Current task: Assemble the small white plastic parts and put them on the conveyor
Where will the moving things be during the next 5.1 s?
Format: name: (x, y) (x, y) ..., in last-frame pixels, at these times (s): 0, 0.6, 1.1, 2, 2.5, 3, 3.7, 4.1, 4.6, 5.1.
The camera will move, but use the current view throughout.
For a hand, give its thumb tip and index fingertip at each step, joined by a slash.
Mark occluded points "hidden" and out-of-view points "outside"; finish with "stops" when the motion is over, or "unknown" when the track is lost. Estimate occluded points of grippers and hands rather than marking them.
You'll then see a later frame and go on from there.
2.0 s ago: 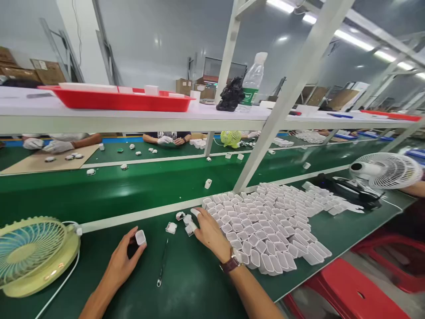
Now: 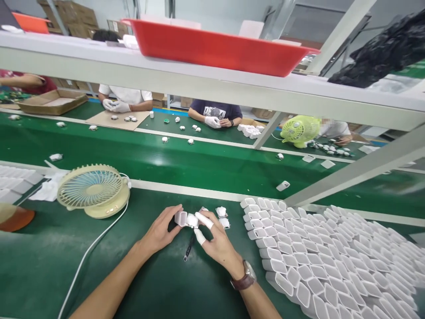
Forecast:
white plastic case shell: (181, 218) (176, 218) (176, 220) (185, 218) (187, 218) (185, 220) (183, 223) (182, 220) (188, 219) (190, 214)
left hand: (180, 222)/(182, 204) (181, 223)/(184, 207) (182, 224)/(184, 206) (182, 227)/(186, 222) (181, 227)/(185, 225) (181, 228)/(184, 228) (184, 234)/(187, 218) (186, 228)/(181, 211) (182, 225)/(182, 216) (178, 215)/(175, 211)
right hand: (199, 228)/(195, 211) (196, 231)/(192, 211) (195, 231)/(191, 211) (191, 229)/(186, 220) (192, 231)/(187, 222) (192, 232)/(187, 222) (191, 227)/(189, 218) (189, 229)/(186, 217) (187, 231)/(187, 213) (176, 251)/(173, 240)

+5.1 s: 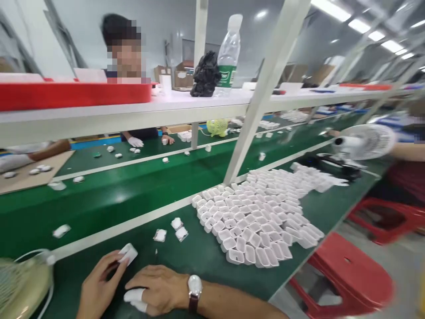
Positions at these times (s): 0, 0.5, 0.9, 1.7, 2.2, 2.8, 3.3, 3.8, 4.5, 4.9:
white plastic case shell: (128, 254) (135, 206) (147, 201) stops
white plastic case shell: hidden hidden hidden (122, 243) (121, 256) (123, 254) (98, 258) (105, 256) (115, 263) (119, 265)
small white plastic insert: (61, 231) (61, 231) (61, 231) (61, 231) (61, 231) (125, 209) (133, 254) (134, 260) stops
left hand: (124, 262)/(123, 257) (135, 205)/(130, 202) (187, 208)/(192, 200) (117, 244)/(120, 243) (131, 261)/(128, 237) (132, 267)/(129, 240) (106, 249)/(107, 244) (110, 256)/(108, 240) (118, 265)/(116, 248) (121, 268)/(113, 247)
right hand: (131, 308)/(127, 296) (135, 312)/(131, 302) (134, 314)/(132, 304) (144, 299)/(131, 295) (141, 243)/(129, 238) (123, 213)/(115, 212) (133, 257)/(119, 248) (136, 266)/(126, 252) (138, 261)/(122, 251) (141, 264)/(129, 246)

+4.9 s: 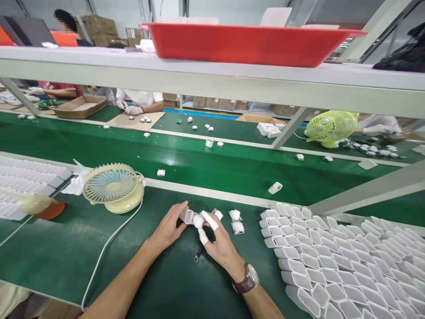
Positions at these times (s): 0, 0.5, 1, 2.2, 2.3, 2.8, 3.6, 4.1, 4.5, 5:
white plastic case shell: (187, 216) (188, 218) (189, 220) (194, 223) (194, 223) (195, 227) (190, 219) (187, 218) stops
small white plastic insert: (161, 173) (161, 173) (161, 173) (161, 173) (161, 173) (161, 173) (217, 183) (210, 204) (218, 218) (218, 218)
small white plastic insert: hidden hidden hidden (150, 179) (150, 179) (150, 179) (150, 179) (150, 179) (150, 179) (204, 196)
left hand: (186, 218)/(187, 201) (187, 220)/(190, 204) (188, 222)/(192, 206) (192, 229)/(195, 226) (193, 229)/(194, 227) (192, 229)/(194, 223) (189, 221)/(190, 215) (185, 220)/(188, 207) stops
right hand: (204, 228)/(201, 209) (202, 230)/(201, 211) (199, 232)/(199, 210) (202, 233)/(194, 222) (202, 233)/(194, 222) (200, 233)/(193, 222) (216, 191)/(215, 179) (211, 207)/(205, 198) (188, 189)/(186, 177) (215, 197)/(207, 188)

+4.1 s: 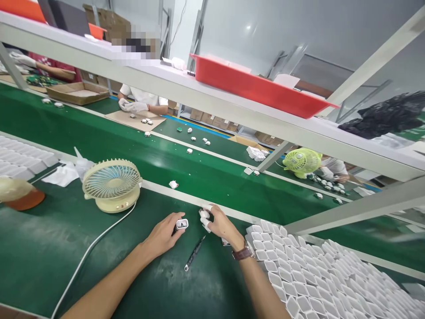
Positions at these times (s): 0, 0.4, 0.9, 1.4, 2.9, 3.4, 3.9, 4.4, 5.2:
white plastic case shell: (182, 224) (181, 226) (179, 224) (191, 231) (185, 221) (187, 222) (193, 224) (193, 225) (183, 220)
small white plastic insert: (205, 214) (209, 228) stops
small white plastic insert: (173, 184) (173, 184) (206, 204) (212, 218) stops
black tweezers: (195, 253) (195, 253) (195, 253) (195, 253) (214, 235) (209, 229) (208, 233) (210, 234) (193, 246)
left hand: (180, 226)/(185, 214) (180, 227)/(185, 212) (179, 228)/(185, 214) (188, 228)/(187, 222) (188, 225)/(183, 211) (189, 226)/(183, 215) (192, 231)/(188, 220) (192, 229)/(187, 220) (185, 223)/(181, 212)
right hand: (204, 216)/(200, 207) (184, 196)/(184, 184) (209, 207)/(203, 198) (194, 237)/(189, 220) (208, 237)/(203, 228) (200, 229)/(196, 221) (198, 232)/(194, 223) (199, 232)/(195, 223) (196, 244)/(183, 231)

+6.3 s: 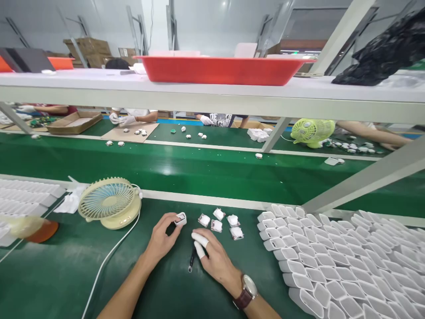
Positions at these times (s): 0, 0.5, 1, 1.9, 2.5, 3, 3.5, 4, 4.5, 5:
white plastic case shell: (181, 219) (203, 220) (205, 184) (242, 191) stops
black tweezers: (193, 256) hidden hidden hidden hidden (261, 246) (257, 251) (252, 256) stops
white plastic case shell: hidden hidden hidden (255, 220) (183, 217) (189, 221) (188, 228) stops
small white plastic insert: (236, 233) (236, 233) (236, 233) (236, 233) (236, 233) (236, 233) (232, 243) (209, 260) (207, 264) (208, 224)
left hand: (179, 224)/(181, 220) (187, 223)/(187, 222) (195, 180)/(190, 175) (253, 223)/(251, 225) (180, 219)/(182, 214) (193, 226)/(191, 218) (191, 230)/(189, 210) (192, 239)/(193, 216) (191, 239)/(194, 218) (190, 233)/(194, 217)
right hand: (199, 243)/(190, 233) (189, 253)/(185, 245) (188, 258)/(185, 251) (188, 258)/(186, 248) (193, 260)/(192, 259) (256, 269)/(242, 255) (240, 248)/(232, 238) (227, 262)/(209, 243) (219, 265)/(201, 258) (212, 229)/(207, 214)

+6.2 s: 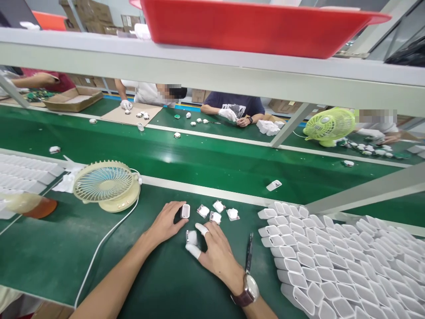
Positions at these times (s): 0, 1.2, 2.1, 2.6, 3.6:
white plastic case shell: (185, 211) (185, 210) (190, 218) (190, 219) (192, 224)
small white plastic insert: (192, 237) (194, 233) (196, 223) stops
left hand: (185, 216)/(187, 202) (184, 215)/(187, 201) (187, 220)/(195, 210) (187, 221)/(196, 211) (190, 227)/(199, 215)
right hand: (192, 239)/(194, 224) (200, 237)/(192, 226) (205, 233)/(200, 217) (205, 233)/(201, 215) (201, 234)/(199, 215)

